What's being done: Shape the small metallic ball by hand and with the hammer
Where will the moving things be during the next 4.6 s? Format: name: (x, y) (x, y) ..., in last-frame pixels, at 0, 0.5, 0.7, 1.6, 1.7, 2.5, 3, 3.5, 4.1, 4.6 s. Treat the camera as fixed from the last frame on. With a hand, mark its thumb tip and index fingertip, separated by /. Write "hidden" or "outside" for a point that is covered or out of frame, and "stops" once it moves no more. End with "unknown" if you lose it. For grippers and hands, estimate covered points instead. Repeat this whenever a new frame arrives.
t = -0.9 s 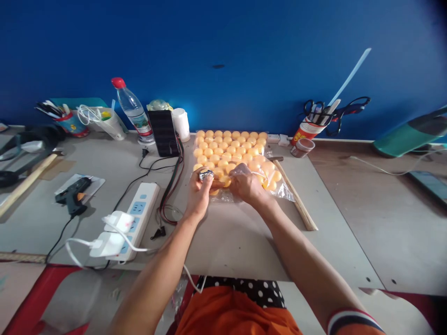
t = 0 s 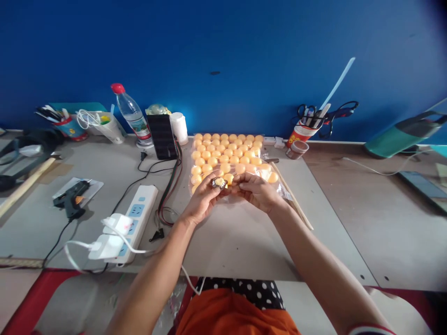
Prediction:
left hand: (222, 188)/(221, 173) (221, 191)/(222, 175) (221, 190)/(223, 177) (227, 192)/(223, 180) (229, 193)/(224, 181) stops
right hand: (237, 185)/(236, 181) (239, 184)/(239, 184) (239, 185)/(239, 188) (233, 192)/(234, 191) (233, 192)/(233, 192) (230, 192)/(231, 193) stops

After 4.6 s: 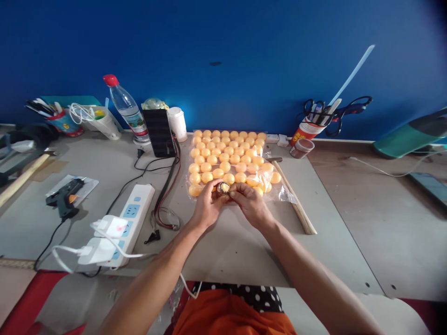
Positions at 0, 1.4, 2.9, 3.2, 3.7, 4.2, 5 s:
small orange ball with shiny metal cap: (223, 188) (213, 180) (215, 180) (221, 185) stops
left hand: (230, 196)/(223, 182) (221, 184)/(214, 174) (221, 186)/(215, 174) (227, 191)/(220, 177) (229, 192)/(222, 180) stops
right hand: (228, 193)/(231, 194) (240, 187)/(233, 188) (235, 189)/(232, 191) (233, 189)/(235, 188) (232, 192)/(232, 192) stops

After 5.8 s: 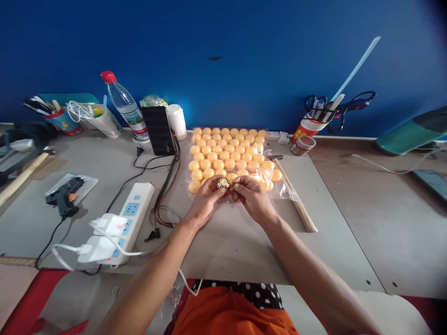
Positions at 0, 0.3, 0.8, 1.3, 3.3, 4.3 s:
small orange ball with shiny metal cap: (223, 183) (220, 183) (218, 184) (218, 182) (201, 175) (219, 185)
left hand: (227, 188)/(223, 178) (226, 188)/(222, 178) (226, 188)/(222, 178) (224, 186)/(222, 176) (207, 177)/(203, 168) (225, 191)/(223, 173)
right hand: (233, 185)/(234, 184) (233, 185)/(234, 183) (235, 190)/(219, 185) (232, 191)/(221, 179) (214, 189)/(212, 189) (237, 181)/(241, 186)

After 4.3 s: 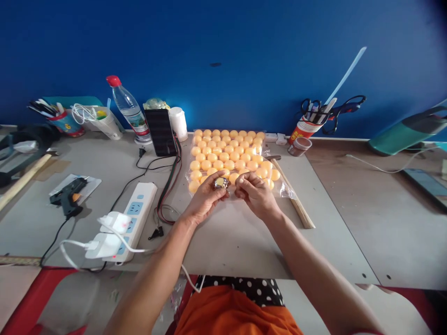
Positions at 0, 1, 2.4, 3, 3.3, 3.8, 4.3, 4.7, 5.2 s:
right hand: (238, 179)/(242, 185) (232, 189)/(234, 190) (231, 190)/(233, 191) (233, 186)/(238, 188) (235, 186)/(235, 182) (230, 188)/(229, 180) (231, 185)/(230, 181) (234, 190)/(226, 179) (236, 186)/(233, 177)

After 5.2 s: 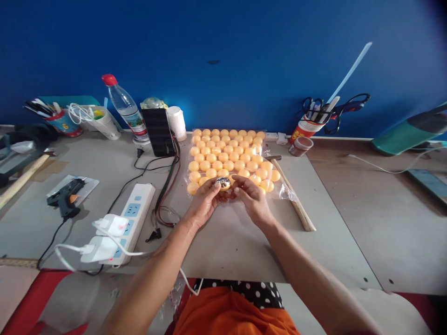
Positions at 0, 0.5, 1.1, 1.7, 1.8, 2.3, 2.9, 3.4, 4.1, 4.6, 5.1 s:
small orange ball with shiny metal cap: (223, 183) (219, 182) (221, 184) (224, 185) (225, 185) (226, 186) (227, 187) (224, 187) (201, 176) stops
left hand: (222, 183)/(225, 182) (214, 177)/(218, 182) (221, 183)/(222, 181) (222, 185)/(227, 182) (223, 186)/(227, 181) (224, 189)/(227, 178) (224, 190)/(228, 178) (221, 184)/(226, 178) (200, 173)/(199, 167) stops
right hand: (234, 187)/(232, 178) (233, 193)/(224, 189) (232, 195)/(222, 176) (231, 194)/(233, 174) (231, 194)/(233, 173) (230, 194)/(228, 178) (230, 195)/(232, 174) (229, 197)/(228, 178) (230, 193)/(223, 191) (229, 189)/(223, 181) (223, 194)/(215, 189)

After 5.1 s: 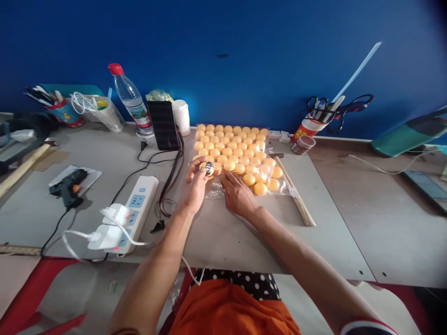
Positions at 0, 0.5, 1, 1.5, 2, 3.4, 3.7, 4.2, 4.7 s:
small orange ball with shiny metal cap: (207, 168) (206, 169) (206, 169) (206, 169) (208, 170) (174, 160) (174, 161) (182, 162) (206, 174)
orange ping-pong ball shell: hidden hidden hidden hidden (173, 194) hidden (191, 189) hidden hidden
left hand: (207, 166)/(206, 161) (207, 166)/(205, 161) (205, 166)/(204, 161) (206, 166)/(205, 160) (208, 167)/(208, 162) (168, 159)/(167, 153) (169, 160)/(169, 153) (178, 160)/(178, 153) (201, 170)/(208, 164)
right hand: (226, 188)/(218, 183) (218, 180)/(211, 176) (213, 181)/(207, 177) (218, 187)/(209, 185) (223, 192)/(215, 191) (190, 203)/(183, 199) (190, 197)/(186, 196) (214, 204)/(206, 200) (220, 189)/(216, 189)

